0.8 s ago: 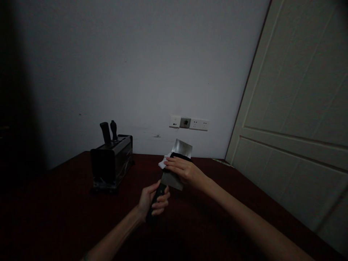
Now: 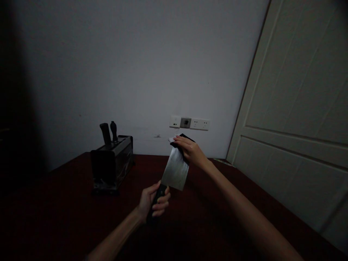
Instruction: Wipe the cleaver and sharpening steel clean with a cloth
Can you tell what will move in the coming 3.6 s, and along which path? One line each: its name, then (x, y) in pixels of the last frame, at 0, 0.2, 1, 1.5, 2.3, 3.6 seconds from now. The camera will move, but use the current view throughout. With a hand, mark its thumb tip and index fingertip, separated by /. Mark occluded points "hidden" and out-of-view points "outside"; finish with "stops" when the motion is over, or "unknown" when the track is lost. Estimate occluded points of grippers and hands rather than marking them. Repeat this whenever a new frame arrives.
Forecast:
steel cleaver with black handle: (173, 174) (173, 173) (170, 170) (168, 170) (169, 167) (163, 163)
black cloth with white tag: (182, 143) (184, 143) (190, 151) (187, 174) (182, 170) hidden
left hand: (163, 183)/(164, 194) (162, 182)/(164, 192) (160, 181)/(163, 190) (160, 180)/(162, 188) (160, 180)/(163, 189) (156, 174)/(161, 180)
right hand: (182, 147)/(172, 143) (184, 148)/(175, 144) (195, 160)/(182, 153) (192, 186)/(177, 180) (177, 189)/(167, 184) unknown

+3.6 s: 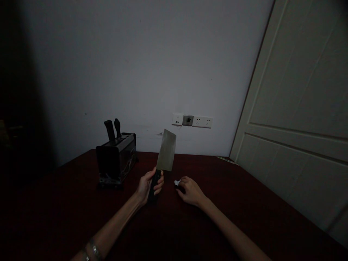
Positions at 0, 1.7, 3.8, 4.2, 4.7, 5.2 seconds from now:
steel cleaver with black handle: (164, 158) (166, 164) (179, 155) (174, 158) (177, 155) (173, 163)
black cloth with white tag: hidden (189, 191) hidden (156, 128) (179, 156) (173, 140)
left hand: (158, 168)/(163, 175) (169, 176)/(172, 175) unknown

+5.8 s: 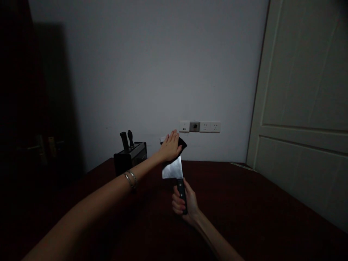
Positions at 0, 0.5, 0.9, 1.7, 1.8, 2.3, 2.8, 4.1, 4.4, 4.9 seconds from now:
steel cleaver with black handle: (175, 168) (174, 169) (179, 164) (178, 164) (176, 164) (183, 163) (186, 165) (183, 162) (181, 166) (183, 164)
black cloth with white tag: (175, 146) (176, 151) (180, 153) (178, 147) (175, 143) (182, 151) (185, 155) (187, 160) (183, 152) (183, 158)
left hand: (181, 147)/(179, 135) (182, 151)/(180, 139) (186, 155)/(185, 141) (184, 148)/(183, 136) (182, 142)/(180, 131) (187, 153)/(188, 140) (190, 157)/(189, 142) (193, 166)/(193, 151) (189, 155)/(188, 141) (188, 161)/(189, 147)
right hand: (183, 178)/(181, 196) (182, 179)/(180, 197) (186, 175)/(183, 192) (185, 176)/(183, 192) (184, 176)/(182, 193) (190, 173)/(188, 190) (190, 174)/(190, 191) (190, 175)/(189, 190) stops

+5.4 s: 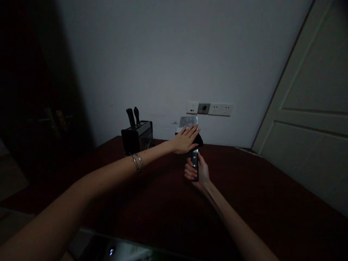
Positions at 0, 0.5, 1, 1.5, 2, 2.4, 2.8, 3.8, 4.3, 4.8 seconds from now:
steel cleaver with black handle: (190, 141) (188, 140) (187, 144) (183, 143) (189, 143) (189, 140) (189, 142) (187, 139) (185, 142) (183, 141)
black cloth with white tag: (191, 140) (192, 141) (189, 130) (182, 123) (185, 133) (187, 140) (185, 137) (192, 141) (189, 126) (180, 121)
left hand: (198, 144)/(199, 130) (199, 146)/(202, 131) (197, 132)/(196, 118) (190, 122)/(189, 110) (192, 137)/(195, 124) (193, 148)/(198, 134) (191, 142)/(195, 129) (199, 149)/(205, 135) (197, 129)/(200, 116) (187, 119)/(189, 109)

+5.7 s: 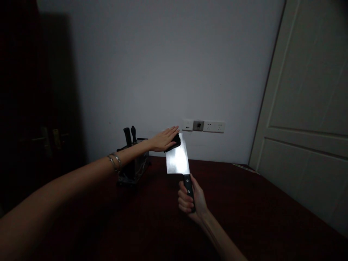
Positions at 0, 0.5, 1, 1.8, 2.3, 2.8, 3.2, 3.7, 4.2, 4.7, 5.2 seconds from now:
black cloth with white tag: (171, 142) (178, 158) (178, 154) (179, 147) (180, 147) (182, 144) (176, 140) (178, 153) (184, 162) (185, 162) (183, 154)
left hand: (176, 144)/(180, 132) (182, 166)/(188, 151) unknown

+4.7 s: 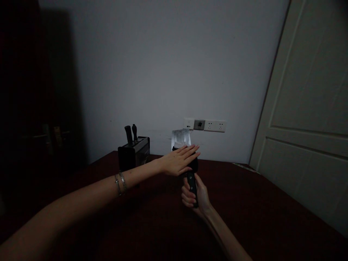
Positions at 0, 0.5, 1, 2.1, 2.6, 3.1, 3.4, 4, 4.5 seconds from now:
steel cleaver with black handle: (184, 156) (180, 159) (178, 160) (182, 158) (186, 157) (183, 159) (185, 160) (185, 162) (183, 163)
black cloth with white tag: (186, 159) (184, 151) (176, 138) (172, 186) (172, 189) (171, 189) (172, 189) (164, 180) (168, 149)
left hand: (192, 170)/(200, 154) (190, 158)/(194, 151) (181, 135)/(184, 131) (178, 190)/(180, 186) (177, 194)/(179, 187) (178, 194)/(177, 188) (176, 194)/(173, 183) (166, 180)/(167, 178) (168, 144)/(170, 139)
right hand: (193, 172)/(190, 189) (191, 171)/(189, 189) (189, 172)/(187, 191) (192, 170)/(187, 187) (192, 170)/(183, 180) (179, 176)/(180, 182) (180, 176)/(183, 184) stops

